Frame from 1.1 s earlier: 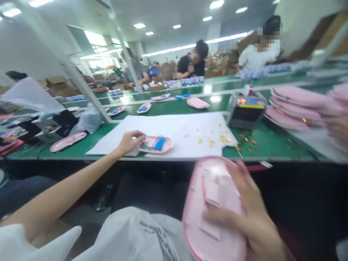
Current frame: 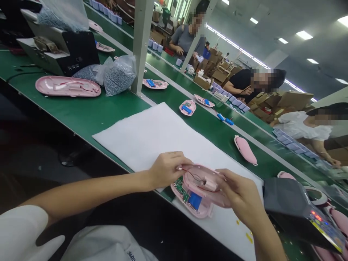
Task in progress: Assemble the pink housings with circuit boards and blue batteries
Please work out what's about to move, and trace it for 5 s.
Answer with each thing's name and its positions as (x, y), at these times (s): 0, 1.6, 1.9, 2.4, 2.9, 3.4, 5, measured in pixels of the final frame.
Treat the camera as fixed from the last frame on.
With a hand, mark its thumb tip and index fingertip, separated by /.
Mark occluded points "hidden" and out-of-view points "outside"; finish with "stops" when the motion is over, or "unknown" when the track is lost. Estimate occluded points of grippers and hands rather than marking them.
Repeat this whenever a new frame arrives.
pink housing lid with wires: (207, 186) hidden (202, 165) (191, 162) (189, 162) (196, 163) (190, 160)
right hand: (218, 178)/(213, 178) outside (310, 220)/(308, 223) (192, 154)/(189, 159) (188, 155)/(193, 160) (192, 151)/(192, 153) (199, 153)/(197, 157)

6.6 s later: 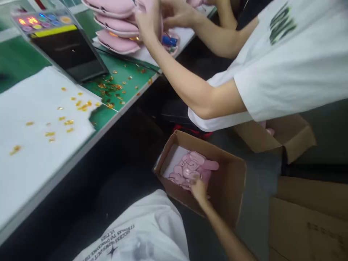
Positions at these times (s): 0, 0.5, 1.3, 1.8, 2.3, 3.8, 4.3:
pink housing lid with wires: hidden hidden (24, 164) outside outside outside outside

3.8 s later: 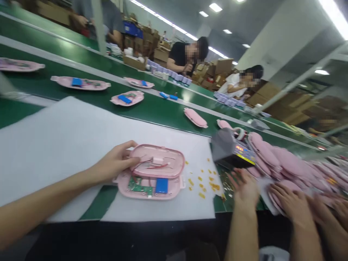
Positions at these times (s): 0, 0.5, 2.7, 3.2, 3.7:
pink housing lid with wires: (157, 161) (147, 165) hidden hidden hidden
left hand: (147, 161)/(140, 157) (136, 164)/(143, 158) unknown
right hand: (267, 175)/(268, 180) (145, 154)/(145, 160) outside unknown

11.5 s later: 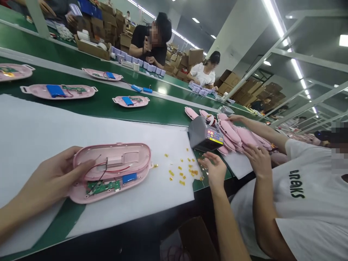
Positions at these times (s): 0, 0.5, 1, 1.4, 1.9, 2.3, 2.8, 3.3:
pink housing lid with wires: (111, 161) (112, 161) (112, 161) (113, 162) (114, 161) (116, 162) (102, 168) (103, 168)
right hand: (204, 157)/(203, 155) (267, 155)/(268, 155) (180, 167)/(186, 168) (201, 163)/(203, 161) (213, 148)/(210, 150) (172, 153)/(174, 155) (99, 157)/(106, 160) (134, 150)/(139, 144)

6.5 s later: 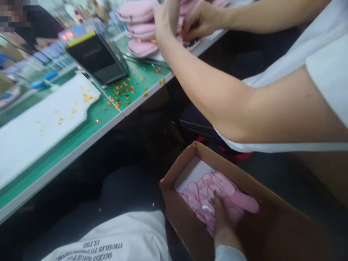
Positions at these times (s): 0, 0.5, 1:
pink housing with circuit board and blue battery: (10, 139) (10, 139) (44, 128)

